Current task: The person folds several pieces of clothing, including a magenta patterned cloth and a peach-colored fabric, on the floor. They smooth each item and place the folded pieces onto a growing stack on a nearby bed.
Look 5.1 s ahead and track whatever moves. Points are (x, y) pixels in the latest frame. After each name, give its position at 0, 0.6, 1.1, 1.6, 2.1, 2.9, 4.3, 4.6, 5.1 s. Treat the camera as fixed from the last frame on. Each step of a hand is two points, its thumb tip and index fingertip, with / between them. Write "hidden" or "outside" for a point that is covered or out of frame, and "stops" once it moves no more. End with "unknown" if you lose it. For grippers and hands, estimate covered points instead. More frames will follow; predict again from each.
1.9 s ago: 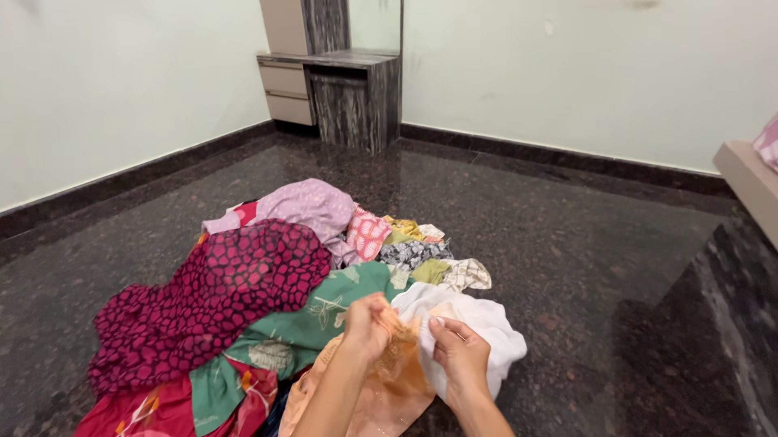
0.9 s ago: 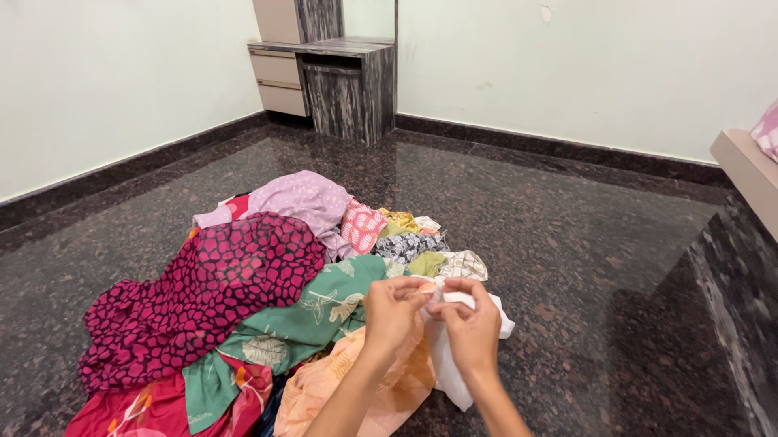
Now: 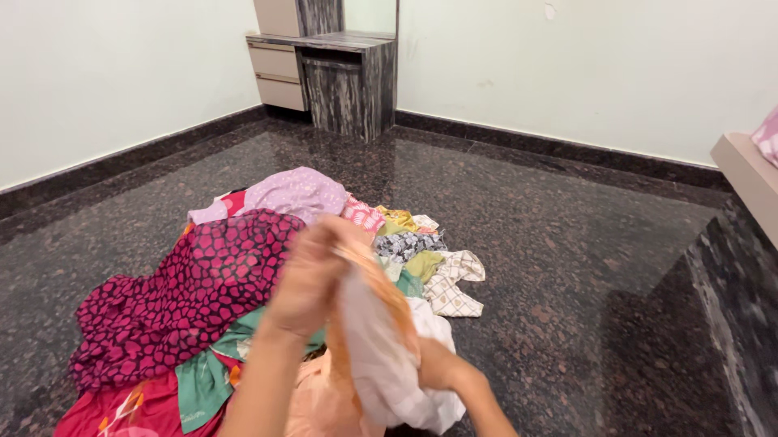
peach and white cloth: (377, 350) (459, 265) (440, 274) (432, 333) (406, 309) (421, 305) (429, 343) (405, 369) (416, 342)
left hand: (347, 259)/(344, 239) (284, 207)/(285, 197) (287, 215)/(285, 207) (329, 227)/(329, 220) (364, 229)/(361, 224) (351, 222)/(353, 210) (334, 238)/(336, 234) (359, 242)/(362, 237) (399, 242)/(402, 235)
right hand: (407, 374)/(400, 344) (557, 306)/(568, 277) (579, 297)/(583, 276) (499, 397)/(480, 365) (406, 331)/(407, 312) (428, 320)/(438, 289) (500, 377)/(478, 364) (410, 352)/(403, 336) (382, 325)/(398, 303)

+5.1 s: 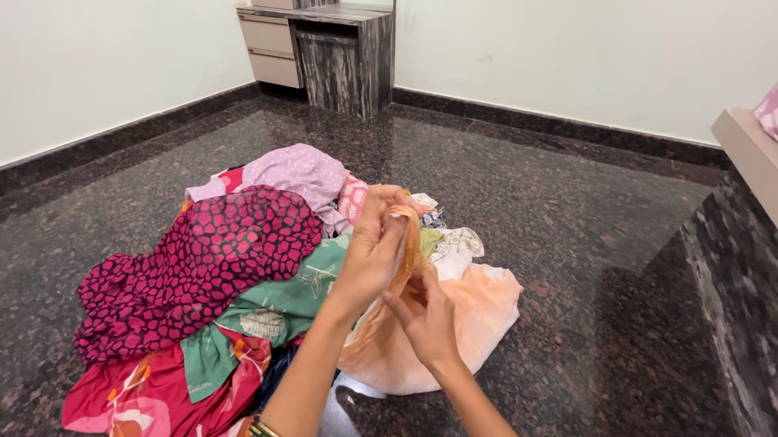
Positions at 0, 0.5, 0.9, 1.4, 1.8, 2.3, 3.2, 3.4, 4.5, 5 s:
peach and white cloth: (419, 310) (417, 324) (412, 323) (406, 316) (409, 307) (402, 311) (411, 311) (414, 307) (413, 284) (434, 325)
left hand: (404, 209)/(406, 202) (382, 194)/(384, 192) (376, 195)/(377, 188) (368, 192)/(370, 187) (375, 193)/(376, 187) (341, 184)/(340, 178) (372, 186)/(373, 184) (353, 181)/(352, 178) (314, 179)/(312, 169) (431, 286)/(434, 255)
right hand: (384, 295)/(400, 273) (419, 290)/(412, 287) (423, 287)/(417, 283) (421, 290)/(424, 283) (392, 297)/(404, 295) (431, 282)/(433, 275) (422, 284)/(421, 278) (429, 285)/(425, 282) (467, 265)/(468, 253) (441, 270)/(436, 259)

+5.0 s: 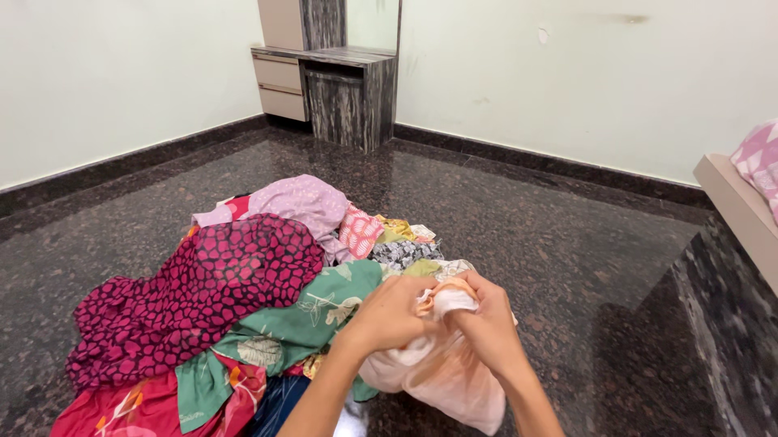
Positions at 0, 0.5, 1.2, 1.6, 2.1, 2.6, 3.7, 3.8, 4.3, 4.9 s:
peach and white cloth: (438, 358) (407, 286) (399, 327) (390, 323) (385, 322) (381, 315) (399, 285) (402, 275) (443, 166) (442, 162)
left hand: (435, 319)/(438, 289) (337, 237)/(343, 220) (373, 251)/(379, 249) (361, 245)/(366, 242) (352, 245)/(359, 232) (342, 240)/(344, 235) (340, 196)/(333, 184) (349, 179)/(335, 172) (300, 38)/(250, 22) outside
right hand: (445, 304)/(440, 293) (503, 289)/(496, 271) (437, 308)/(440, 312) (422, 326)/(425, 316) (401, 332)/(414, 317) (433, 313)/(434, 314) (504, 259)/(509, 255) (552, 218)/(557, 218) (690, 40)/(702, 38) outside/(691, 13)

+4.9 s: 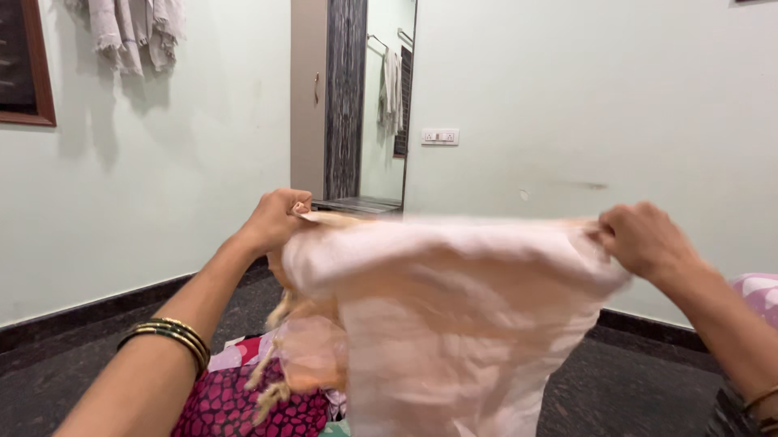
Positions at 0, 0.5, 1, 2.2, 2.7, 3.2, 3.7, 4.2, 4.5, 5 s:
peach and white cloth: (444, 328) (460, 348) (477, 360) (447, 382) (451, 376) (456, 378) (484, 339) (483, 345) (487, 346) (496, 347)
left hand: (305, 205)/(295, 210) (353, 228)/(356, 217) (373, 247)/(381, 241) (412, 276)/(405, 268) (421, 267)/(417, 261) (447, 257)/(441, 247) (436, 368)/(413, 302) (461, 392)/(461, 381) (444, 388)/(450, 366) (422, 360)/(417, 355)
right hand: (609, 210)/(618, 224) (650, 238)/(651, 239) (691, 226)/(698, 229) (546, 309)/(551, 305) (533, 325)/(525, 292) (500, 305)/(478, 278) (545, 237)/(538, 215) (520, 244)/(533, 207) (525, 230)/(534, 206) (524, 220)/(513, 213)

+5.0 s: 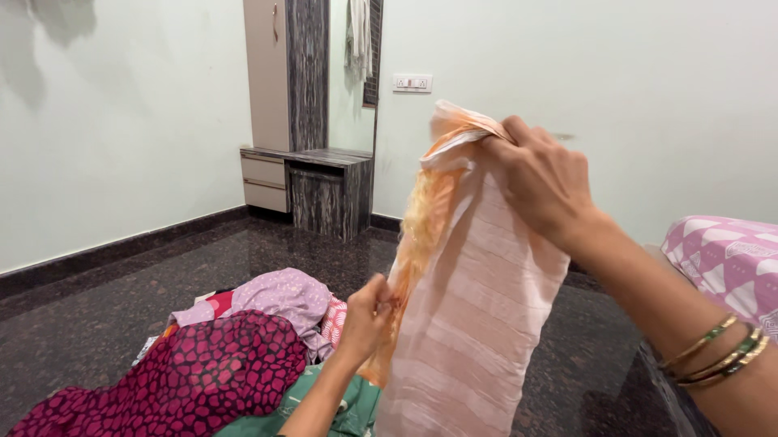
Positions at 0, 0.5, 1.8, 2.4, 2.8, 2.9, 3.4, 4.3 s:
peach and white cloth: (464, 285) (473, 282) (471, 281) (448, 327) outside outside outside outside
left hand: (392, 303)/(387, 298) (447, 333)/(437, 314) (430, 340)/(437, 340) (354, 321)/(346, 315) (366, 383)/(371, 376) (393, 412)/(391, 408) outside outside
right hand: (496, 156)/(486, 149) (480, 146)/(468, 130) (520, 126)/(508, 110) (597, 240)/(572, 201) outside/(585, 395) outside outside outside

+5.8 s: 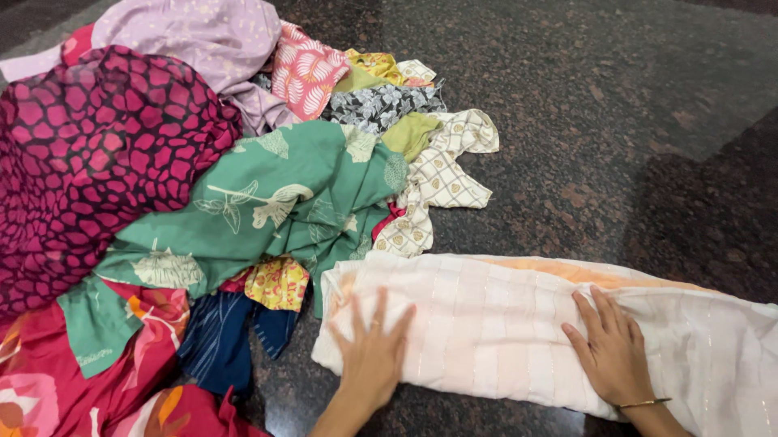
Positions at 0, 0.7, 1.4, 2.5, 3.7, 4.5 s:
peach and white cloth: (535, 334) (566, 345) (554, 335) (558, 320) (562, 334) hidden
left hand: (398, 337)/(397, 304) (347, 281)/(360, 273) (519, 326)/(517, 306) (519, 303)/(506, 226) (552, 394)/(537, 310) unknown
right hand: (569, 331)/(580, 295) (476, 330)/(500, 288) (592, 323)/(566, 319) (506, 318)/(510, 287) (584, 365)/(594, 337) unknown

